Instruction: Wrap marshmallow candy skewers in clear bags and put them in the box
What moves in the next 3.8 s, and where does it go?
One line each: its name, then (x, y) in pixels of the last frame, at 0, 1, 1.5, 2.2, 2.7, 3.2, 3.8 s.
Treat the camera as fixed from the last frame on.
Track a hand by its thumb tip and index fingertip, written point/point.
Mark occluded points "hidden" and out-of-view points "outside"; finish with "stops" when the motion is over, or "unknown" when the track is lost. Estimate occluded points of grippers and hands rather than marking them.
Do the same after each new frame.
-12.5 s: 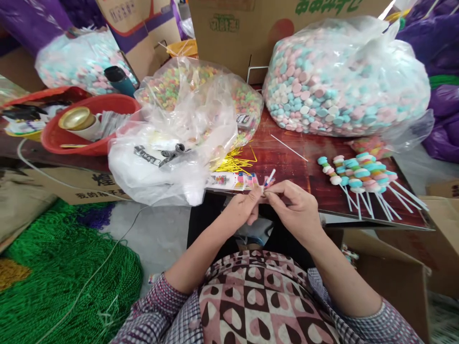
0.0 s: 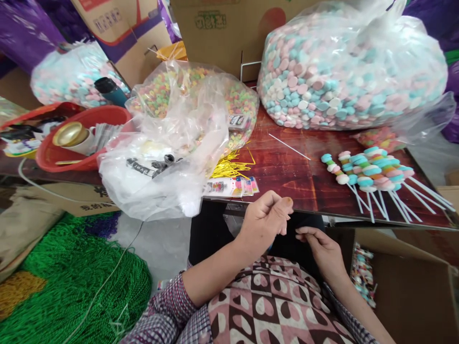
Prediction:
left hand: (292, 198)/(289, 212) (273, 211)/(282, 204) (184, 194)/(193, 181) (167, 160)/(166, 167) (172, 160)/(169, 164) (238, 194)/(240, 188) (231, 175)/(234, 175)

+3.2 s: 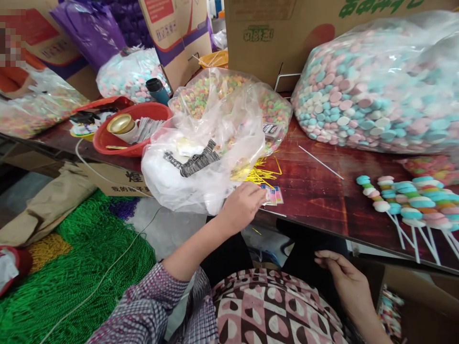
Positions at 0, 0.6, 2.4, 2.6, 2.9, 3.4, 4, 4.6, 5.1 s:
marshmallow skewer with blue top: (376, 197) (376, 197) (376, 197) (376, 197) (376, 197) (376, 197) (376, 196) (369, 214) (347, 235)
small clear printed candy bag: (260, 195) (256, 190) (295, 230) (298, 232) (310, 233) (311, 215) (296, 201) (294, 204) (295, 212)
left hand: (264, 200)/(266, 194) (259, 180)/(260, 181) (295, 217)/(287, 229) (293, 215)/(285, 232) (302, 220)/(293, 231) (300, 200)/(289, 213) (285, 194)/(284, 208) (278, 194)/(280, 208) (278, 195)/(274, 209)

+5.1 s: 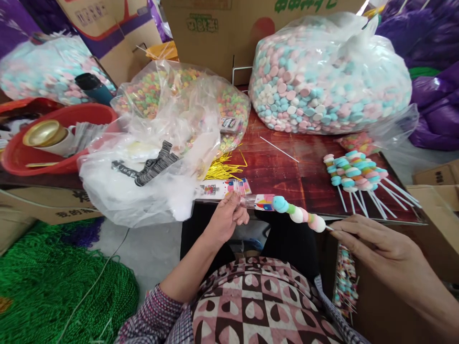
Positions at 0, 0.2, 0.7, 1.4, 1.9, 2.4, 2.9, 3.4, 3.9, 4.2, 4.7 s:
marshmallow skewer with blue top: (301, 215) (302, 216) (293, 221) (263, 213) (255, 208) (249, 197) (244, 200) (250, 197) (249, 188) (252, 189) (252, 195)
small clear printed candy bag: (258, 203) (259, 206) (268, 217) (251, 202) (249, 202) (244, 190) (239, 193) (249, 196) (249, 187) (252, 189) (252, 195)
left hand: (240, 190)/(241, 204) (241, 193)/(238, 205) (251, 206)/(249, 217) (253, 191)/(257, 184) (255, 193)/(259, 193) (257, 202)/(265, 199) (249, 194)/(256, 198) (258, 205)/(265, 200) (265, 208)/(272, 211) (266, 213)/(266, 223) (265, 205)/(265, 188)
right hand: (335, 232)/(328, 232) (343, 232)/(335, 233) (332, 230)/(327, 233) (287, 239)/(285, 241) (278, 238)/(272, 238) (271, 231)/(265, 239) (265, 230)/(261, 235) (267, 230)/(262, 237) (266, 224)/(261, 232) (266, 222)/(264, 233) (263, 226)/(259, 235)

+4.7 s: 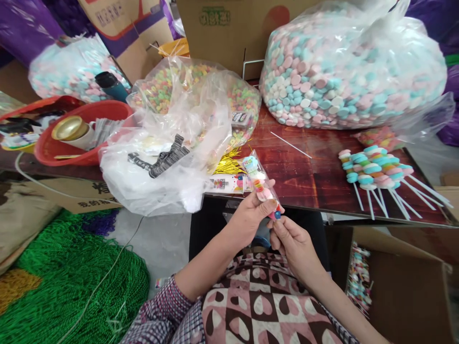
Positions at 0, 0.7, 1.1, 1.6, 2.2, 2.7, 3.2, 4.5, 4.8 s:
marshmallow skewer with blue top: (263, 188) (299, 219) (295, 197) (222, 178) (219, 177) (232, 177) (252, 180) (279, 189) (266, 180)
small clear printed candy bag: (263, 188) (299, 219) (295, 197) (222, 178) (219, 177) (232, 177) (252, 180) (280, 188) (266, 180)
gold twist tie: hidden hidden hidden (242, 172) (250, 152) (259, 164) (255, 196) (266, 211) (263, 198)
left hand: (277, 197)/(276, 181) (314, 244)/(290, 256) (286, 211)/(284, 223) (228, 187)/(233, 197) (223, 185)/(229, 195) (237, 185)/(241, 195) (258, 199)/(256, 197) (268, 205)/(261, 223) (262, 190)/(264, 208)
right hand: (274, 219)/(269, 229) (304, 224)/(282, 199) (280, 207)/(283, 194) (250, 172)/(247, 172) (253, 166)/(251, 167) (262, 173)/(265, 176) (264, 198)/(262, 201) (266, 209)/(257, 201) (269, 198)/(267, 203)

